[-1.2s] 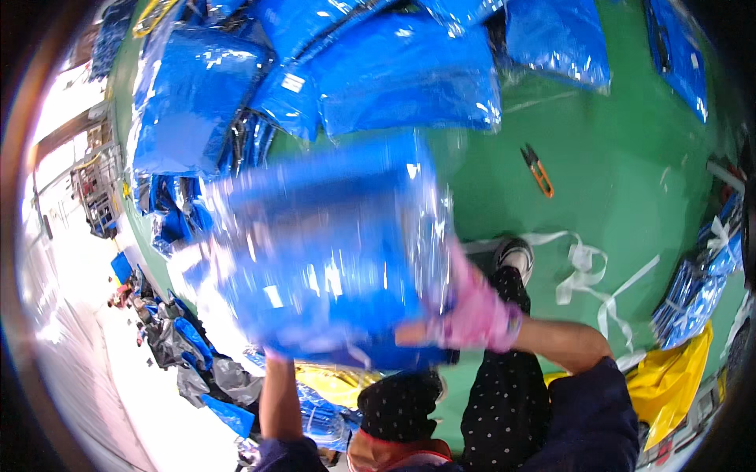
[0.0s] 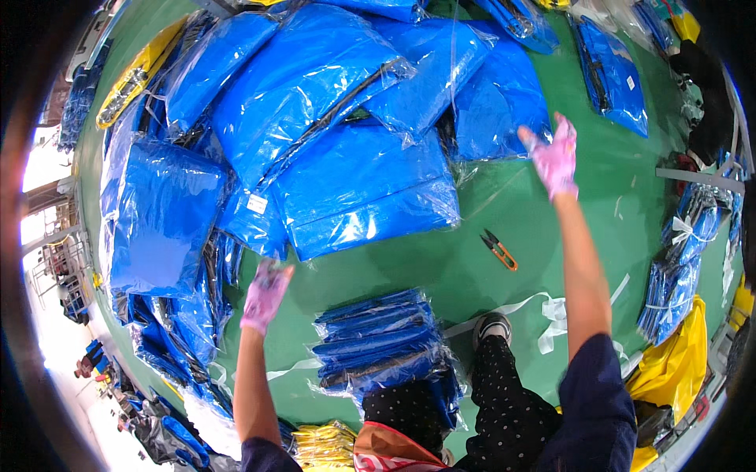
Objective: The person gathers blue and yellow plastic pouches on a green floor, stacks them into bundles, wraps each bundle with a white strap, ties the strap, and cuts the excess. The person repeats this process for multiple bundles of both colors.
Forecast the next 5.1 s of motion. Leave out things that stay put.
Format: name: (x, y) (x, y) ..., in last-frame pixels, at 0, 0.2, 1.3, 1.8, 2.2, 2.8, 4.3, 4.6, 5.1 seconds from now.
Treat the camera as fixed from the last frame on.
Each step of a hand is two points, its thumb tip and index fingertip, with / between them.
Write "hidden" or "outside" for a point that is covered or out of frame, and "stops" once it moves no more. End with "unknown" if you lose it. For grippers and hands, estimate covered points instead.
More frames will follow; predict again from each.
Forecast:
blue pouch in clear wrap: (366, 189) (361, 187) hidden hidden (335, 364) (371, 394) (384, 357) (384, 357) hidden
blue pouch in clear wrap: (499, 100) (502, 104) (361, 236) (308, 233) (313, 444) (376, 423) (388, 372) (388, 372) hidden
blue pouch in clear wrap: (301, 88) (301, 88) (301, 88) (301, 88) (301, 88) (301, 88) (320, 131) (415, 196) (348, 168)
blue pouch with white label: (254, 219) (254, 219) (254, 219) (254, 219) (254, 219) (254, 219) (266, 202) (272, 179) (417, 221)
left hand: (292, 275)/(285, 261) (314, 234)/(301, 229) (284, 289)/(300, 269) (221, 346)/(227, 297) (222, 442)/(217, 420) (349, 427)/(350, 414) (257, 216)/(272, 222) (247, 228)/(254, 224) (402, 284)/(407, 292)
right hand: (525, 136)/(554, 125) (539, 117)/(542, 122) (365, 208)/(378, 152) (332, 220)/(305, 163) (434, 470)/(438, 391) (441, 409)/(427, 398) (331, 104)/(305, 42) (457, 179)/(478, 145) (434, 177)/(433, 145)

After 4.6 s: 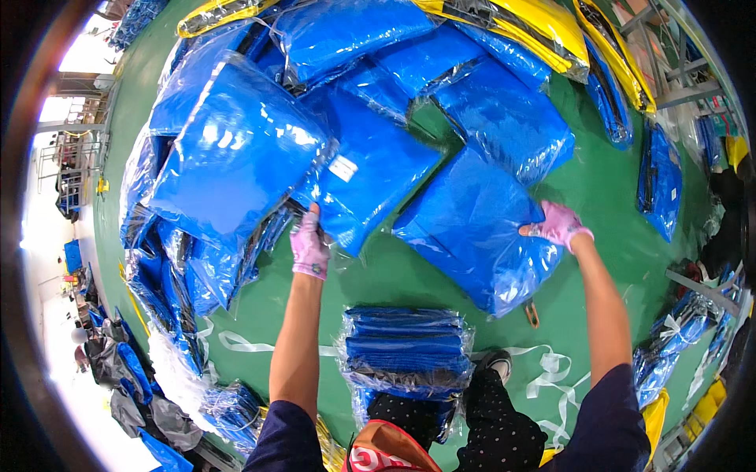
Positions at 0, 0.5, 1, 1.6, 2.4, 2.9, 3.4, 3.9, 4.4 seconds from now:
blue pouch in clear wrap: (478, 230) (439, 187) (398, 277) (333, 406) (377, 367) (373, 391) (394, 404) (394, 404) hidden
blue pouch with white label: (360, 168) (485, 257) (482, 251) outside (370, 402) (365, 431) (403, 434) (403, 434) hidden
left hand: (313, 203)/(318, 202) (449, 305)/(449, 312) (442, 263)/(458, 267) (258, 438)/(261, 427) (347, 418)/(342, 411) (294, 423)/(291, 409) (447, 376)/(446, 352) (406, 400)/(392, 368) (400, 378)/(392, 347)
right hand: (523, 230)/(545, 206) (516, 225)/(514, 194) (507, 215)/(513, 201) outside/(467, 447) (428, 435)/(441, 397) (464, 423)/(449, 402) (478, 364)/(478, 355) (476, 364)/(474, 351) (416, 391)/(426, 365)

